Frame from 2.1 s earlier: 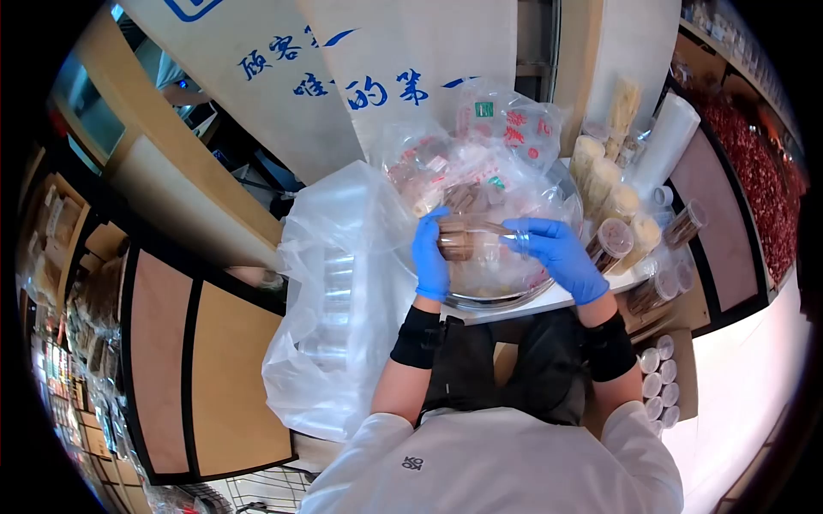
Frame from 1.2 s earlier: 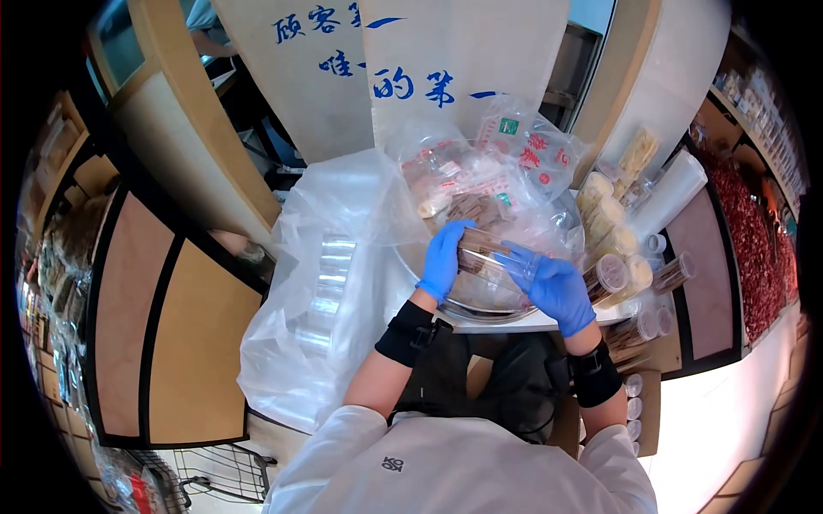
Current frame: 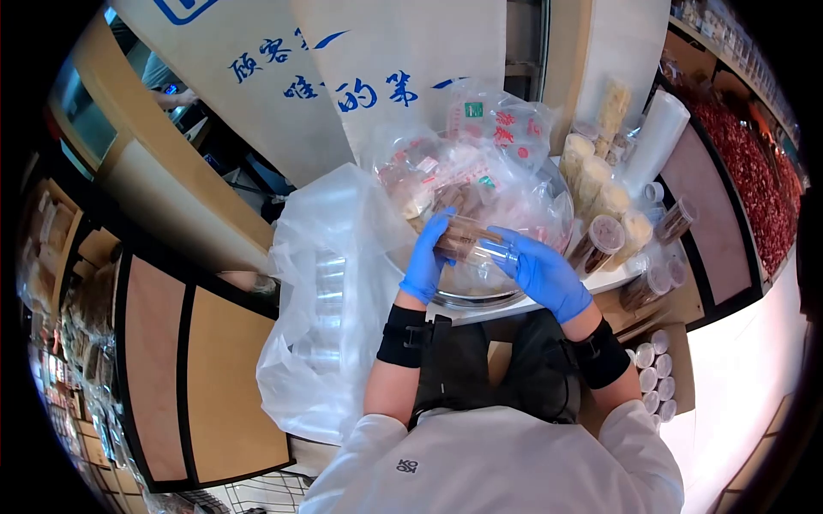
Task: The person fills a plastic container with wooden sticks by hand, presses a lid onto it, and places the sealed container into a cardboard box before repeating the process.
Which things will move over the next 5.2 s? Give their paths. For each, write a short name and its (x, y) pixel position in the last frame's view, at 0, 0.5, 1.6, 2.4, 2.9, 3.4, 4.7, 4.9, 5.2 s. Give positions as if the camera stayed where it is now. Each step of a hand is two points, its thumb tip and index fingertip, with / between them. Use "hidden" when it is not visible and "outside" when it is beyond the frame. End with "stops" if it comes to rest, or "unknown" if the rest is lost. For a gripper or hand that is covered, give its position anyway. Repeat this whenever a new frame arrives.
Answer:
right hand: (519, 238)/(494, 228) (505, 256)/(487, 241) (537, 211)/(485, 227) (521, 216)/(480, 231) (519, 220)/(481, 234) (523, 224)/(482, 232) (534, 221)/(487, 229) stops

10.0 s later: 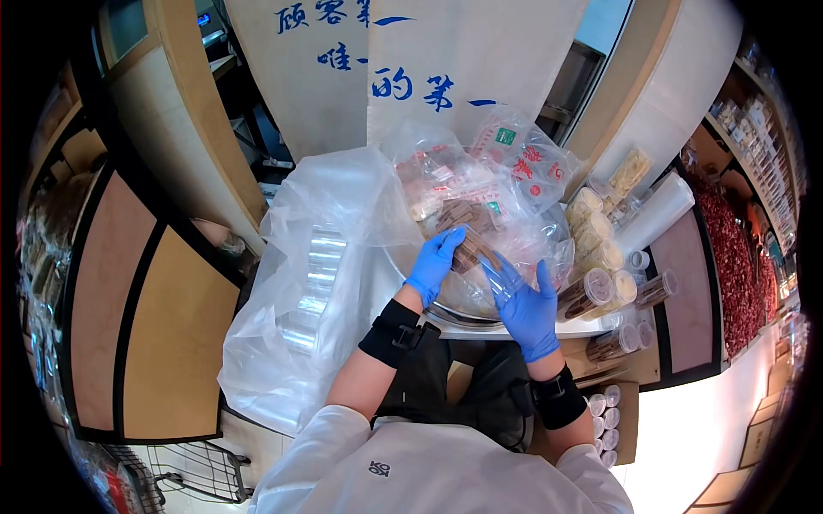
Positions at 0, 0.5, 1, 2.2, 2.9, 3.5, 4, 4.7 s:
left hand: (461, 228)/(469, 230) (466, 231)/(472, 236) (464, 229)/(471, 236) (462, 227)/(467, 243) stops

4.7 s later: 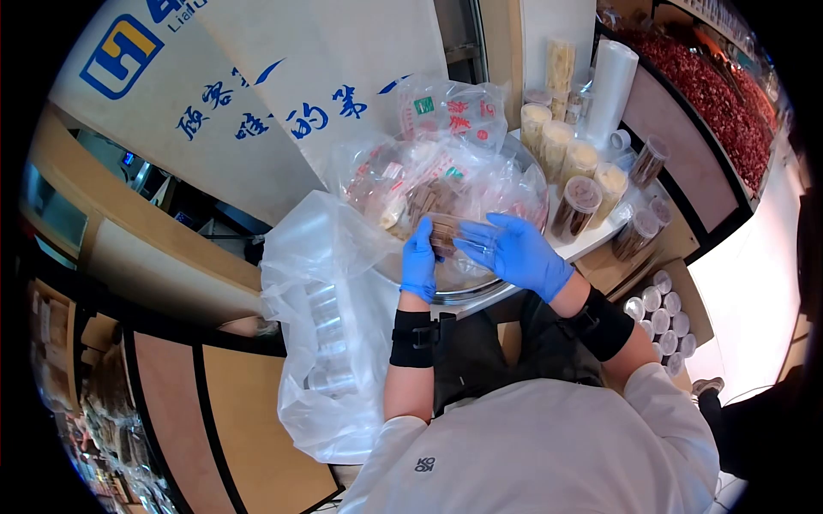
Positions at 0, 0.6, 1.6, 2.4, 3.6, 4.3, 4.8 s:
clear plastic jar of brown sticks: (460, 239) (457, 234) (467, 239) (472, 239) (461, 237) (463, 239) (449, 222)
left hand: (425, 217)/(439, 225) (413, 217)/(426, 213) (428, 221)/(437, 209) (432, 214)/(446, 221) (423, 214)/(443, 228) (422, 215)/(444, 224) (399, 216)/(424, 215)
right hand: (496, 209)/(465, 220) (505, 240)/(510, 231) (492, 237)/(476, 230) (499, 234)/(476, 227) (501, 230)/(462, 223) (491, 233)/(455, 228) (522, 212)/(505, 203)

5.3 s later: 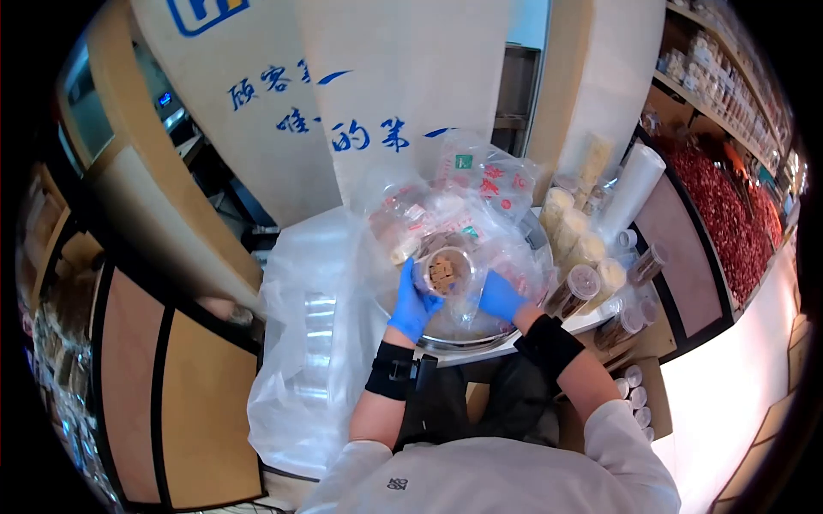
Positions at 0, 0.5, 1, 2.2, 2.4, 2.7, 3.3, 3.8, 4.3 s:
clear plastic jar of brown sticks: (445, 271) (424, 280) (410, 278) (424, 274) (428, 274) (436, 275) (405, 268) (422, 271) (435, 275)
left hand: (408, 261)/(434, 259) (403, 263)/(428, 260) (397, 264)/(415, 258) (402, 259)/(429, 255) (400, 259)/(422, 255) (418, 265)/(424, 252) (377, 262)/(400, 256) (422, 269)/(416, 251) (398, 258)/(418, 249)
right hand: (470, 291)/(465, 280) (463, 286)/(464, 276) (441, 301)/(436, 269) (442, 309)/(436, 290) (443, 310)/(436, 292) (444, 315)/(436, 297) (441, 307)/(434, 288) (443, 319)/(439, 302) (457, 305)/(454, 300)

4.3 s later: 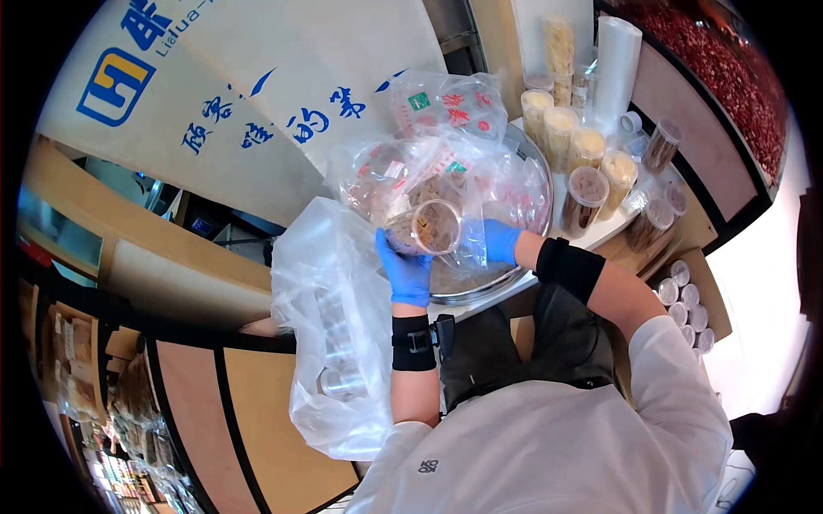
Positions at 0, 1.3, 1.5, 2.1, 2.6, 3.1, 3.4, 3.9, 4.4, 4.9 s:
clear plastic jar of brown sticks: (424, 230) (451, 224) (443, 220) (438, 217) (439, 225) (449, 232) (447, 230) (447, 231) (448, 232) (418, 217)
small bunch of brown sticks: hidden (461, 224) (480, 208) (484, 199) (463, 228) (454, 245) (455, 242) (453, 242) (450, 244) hidden
left hand: (380, 228)/(399, 210) (406, 219)/(427, 218) (394, 222)/(417, 219) (387, 226)/(402, 211) (387, 229)/(396, 209) (399, 231)/(406, 207) (396, 232)/(406, 208) (397, 236)/(400, 210) (406, 240)/(399, 209) (372, 239)/(375, 217)
right hand: (461, 251)/(458, 247) (468, 229)/(460, 212) (475, 200)/(474, 196) (480, 189)/(479, 164) (479, 215)/(475, 199) (476, 234)/(461, 224) (485, 226)/(469, 213) (493, 226)/(476, 221) (499, 185)/(473, 212) (494, 230)/(485, 224)

